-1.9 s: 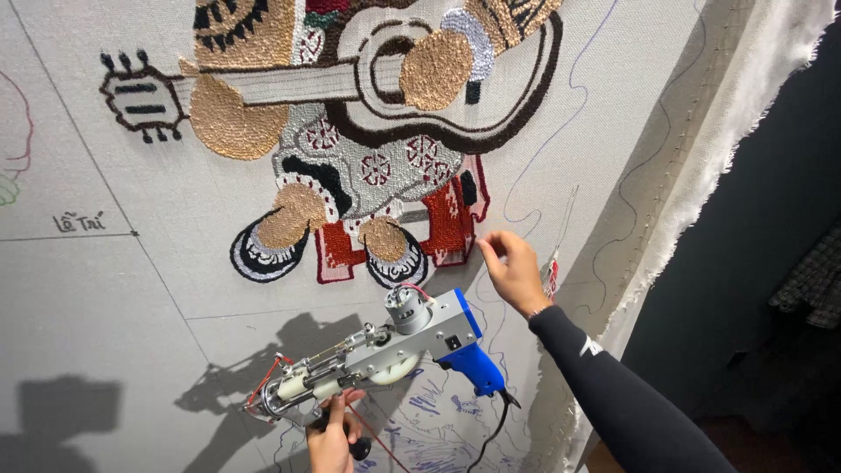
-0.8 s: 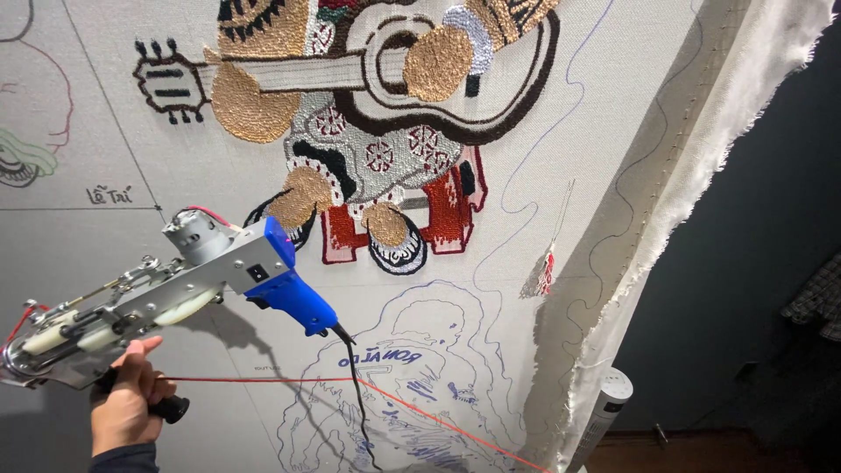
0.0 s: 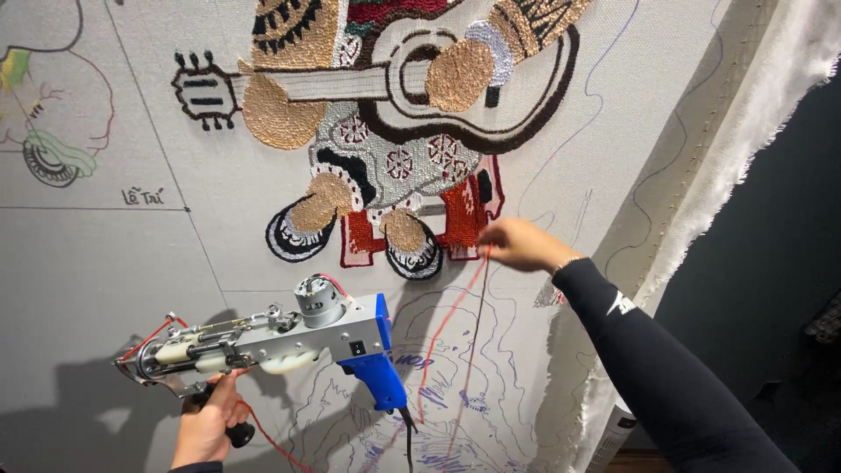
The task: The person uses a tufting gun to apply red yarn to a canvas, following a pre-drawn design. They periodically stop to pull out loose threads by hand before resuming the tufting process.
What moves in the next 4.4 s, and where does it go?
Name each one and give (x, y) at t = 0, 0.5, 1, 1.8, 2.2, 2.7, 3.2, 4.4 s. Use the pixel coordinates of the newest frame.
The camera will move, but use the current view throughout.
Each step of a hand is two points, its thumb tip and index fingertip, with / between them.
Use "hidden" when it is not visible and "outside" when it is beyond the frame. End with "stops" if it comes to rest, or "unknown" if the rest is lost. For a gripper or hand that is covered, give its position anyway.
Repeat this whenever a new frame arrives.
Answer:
grey and blue tufting gun: (289, 342) (413, 302) (535, 311) (617, 302) (609, 296) (606, 296) (609, 300) (540, 296)
red yarn strand: (453, 309) (395, 412) (419, 397) (499, 351) (494, 352) (489, 354) (493, 354) (484, 344)
left hand: (230, 373)/(245, 371) (339, 322)/(354, 323) (444, 320)/(453, 326) (532, 278)/(523, 292) (531, 280)/(519, 292) (529, 282)/(512, 293) (531, 284)/(515, 294) (495, 270)/(485, 276)
right hand: (479, 250)/(479, 241) (485, 347)/(459, 323) (556, 355)/(540, 361) (615, 344)/(621, 349) (609, 339)/(616, 345) (599, 338)/(606, 345) (604, 343)/(611, 348) (527, 329)/(549, 320)

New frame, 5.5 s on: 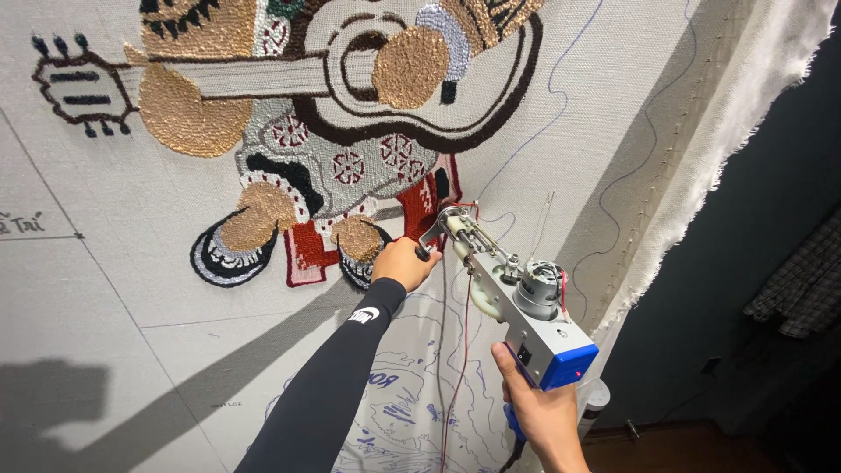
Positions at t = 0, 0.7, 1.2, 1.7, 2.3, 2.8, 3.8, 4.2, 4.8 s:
grey and blue tufting gun: (515, 302) (518, 304) (531, 309) (603, 310) (619, 318) (599, 324) (579, 308) (554, 309) (522, 312)
red yarn strand: (464, 361) (466, 358) (477, 360) (477, 370) (499, 371) (491, 369) (474, 373) (470, 375) (464, 369)
left hand: (439, 255)/(420, 261) (440, 251)/(419, 260) (451, 259)/(431, 268) (502, 280)/(514, 279) (464, 229)/(449, 225) (458, 258)/(454, 259) (502, 287)/(497, 290) (486, 281)/(478, 282) (459, 265)/(440, 279)
right hand: (496, 349)/(505, 361) (493, 348)/(504, 358) (507, 354)/(516, 362) (601, 369)/(589, 363) (616, 375)/(603, 367) (600, 379)/(592, 370) (577, 364)/(571, 362) (533, 360)/(543, 367) (497, 360)/(507, 368)

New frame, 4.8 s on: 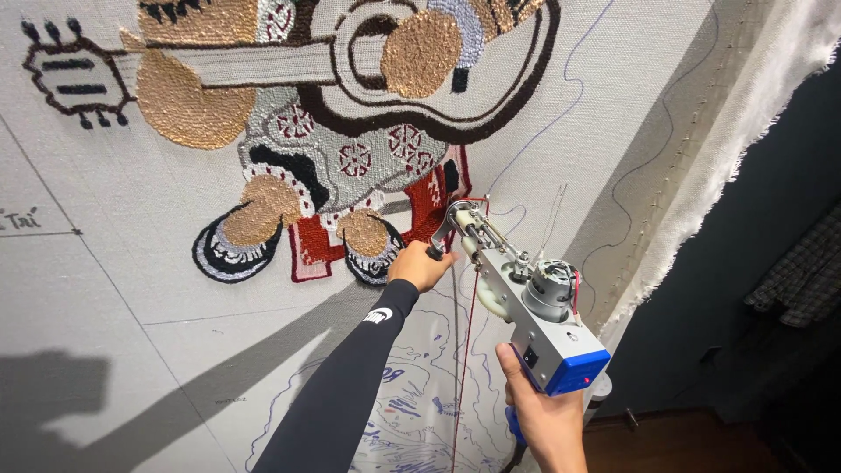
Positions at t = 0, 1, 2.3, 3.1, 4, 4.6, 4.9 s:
grey and blue tufting gun: (523, 302) (527, 298) (601, 298) (584, 287) (536, 276) stops
red yarn strand: (465, 361) (462, 361) (487, 373) (483, 368) (465, 350) (467, 349) (473, 351)
left hand: (457, 257)/(438, 271) (455, 250)/(436, 264) (509, 276)/(509, 278) (507, 267)/(501, 273) (473, 244)/(468, 250) stops
right hand: (501, 352)/(509, 360) (504, 342)/(511, 354) (603, 355)/(592, 355) (584, 337)/(583, 339) (524, 320)/(534, 334) stops

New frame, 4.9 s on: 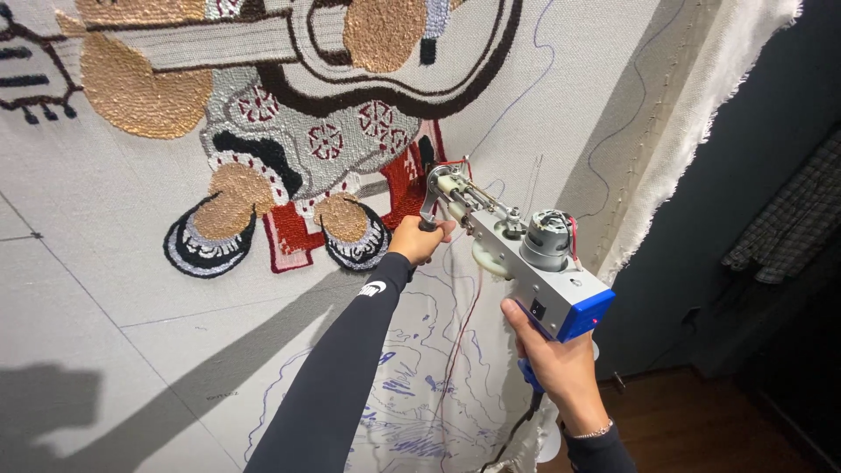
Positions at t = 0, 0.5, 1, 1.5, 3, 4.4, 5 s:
grey and blue tufting gun: (519, 260) (559, 262) (613, 271) (613, 275) (594, 273) (527, 262) (531, 263)
red yarn strand: (460, 339) (465, 338) (488, 342) (495, 343) (475, 348) (456, 337) (460, 334)
left hand: (453, 225)/(447, 232) (484, 242)/(480, 237) (504, 247)/(514, 243) (447, 200)/(429, 193) (499, 271)/(492, 275) (467, 237)/(463, 233) (471, 236)/(463, 233)
right hand: (507, 307)/(515, 316) (558, 316)/(561, 316) (622, 328)/(601, 319) (620, 332)/(610, 331) (600, 329)/(594, 330) (518, 315)/(528, 330) (517, 311)/(527, 325)

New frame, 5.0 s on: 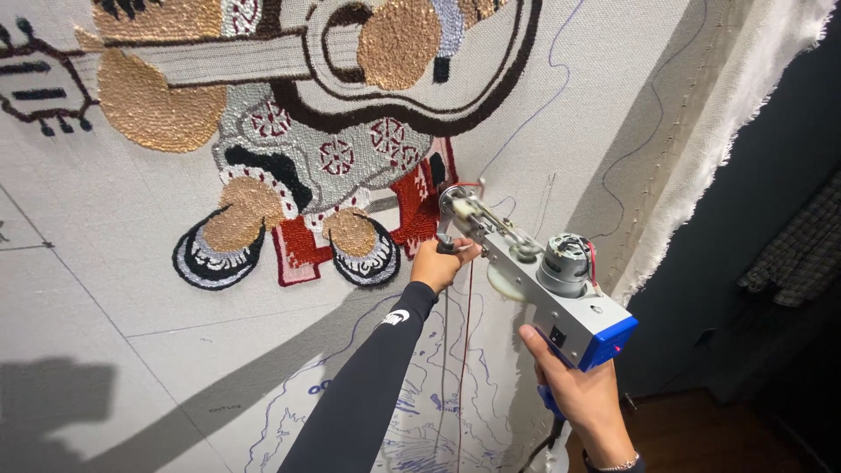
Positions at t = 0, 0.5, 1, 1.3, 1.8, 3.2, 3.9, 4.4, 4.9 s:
grey and blue tufting gun: (539, 281) (541, 282) (567, 284) (609, 290) (633, 298) (620, 304) (617, 303) (624, 303) (624, 301)
red yarn strand: (465, 352) (440, 354) (473, 354) (496, 356) (505, 362) (495, 369) (492, 371) (489, 372) (497, 368)
left hand: (478, 251)/(470, 247) (478, 251)/(470, 242) (491, 254)/(488, 247) (507, 265)/(508, 266) (524, 280)/(522, 281) (455, 212)/(450, 207) (457, 242)/(447, 256) (515, 285)/(502, 271) (517, 289)/(516, 291)
right hand: (524, 332)/(534, 347) (525, 331)/(536, 343) (558, 337)/(564, 345) (614, 345)/(600, 339) (648, 358)/(625, 350) (633, 362)/(620, 364) (627, 359)/(617, 361) (633, 361)/(618, 359) (634, 359)/(614, 354)

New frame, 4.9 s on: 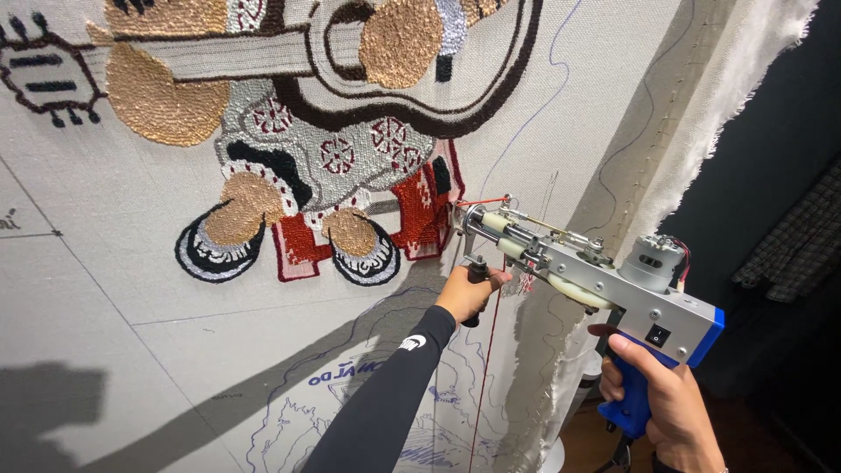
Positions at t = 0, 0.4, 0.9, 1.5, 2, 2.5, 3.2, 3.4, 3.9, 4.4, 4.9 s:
grey and blue tufting gun: (607, 285) (605, 280) (592, 272) (520, 278) (520, 288) (522, 290) (523, 291) (540, 291) (616, 289) (601, 295) (605, 303)
red yarn strand: (488, 352) (485, 352) (481, 351) (458, 350) (469, 351) (483, 343) (442, 344) (509, 348) (494, 348) (488, 349) (489, 356)
left hand: (507, 277)/(506, 280) (503, 279)/(503, 280) (502, 268)/(494, 273) (466, 248)/(456, 252) (459, 247)/(450, 252) (457, 245)/(446, 248) (457, 243)/(444, 248) (461, 248)/(454, 250) (501, 266)/(512, 268) (507, 277)/(502, 282) (509, 286)/(508, 291)
right hand: (615, 337)/(597, 335) (612, 333)/(596, 334) (600, 325)/(592, 327) (518, 334)/(530, 322) (511, 344)/(521, 332) (509, 341)/(522, 349) (508, 341)/(522, 357) (527, 343)/(537, 351) (622, 348)/(604, 337) (605, 350)/(592, 345) (612, 358)/(594, 345)

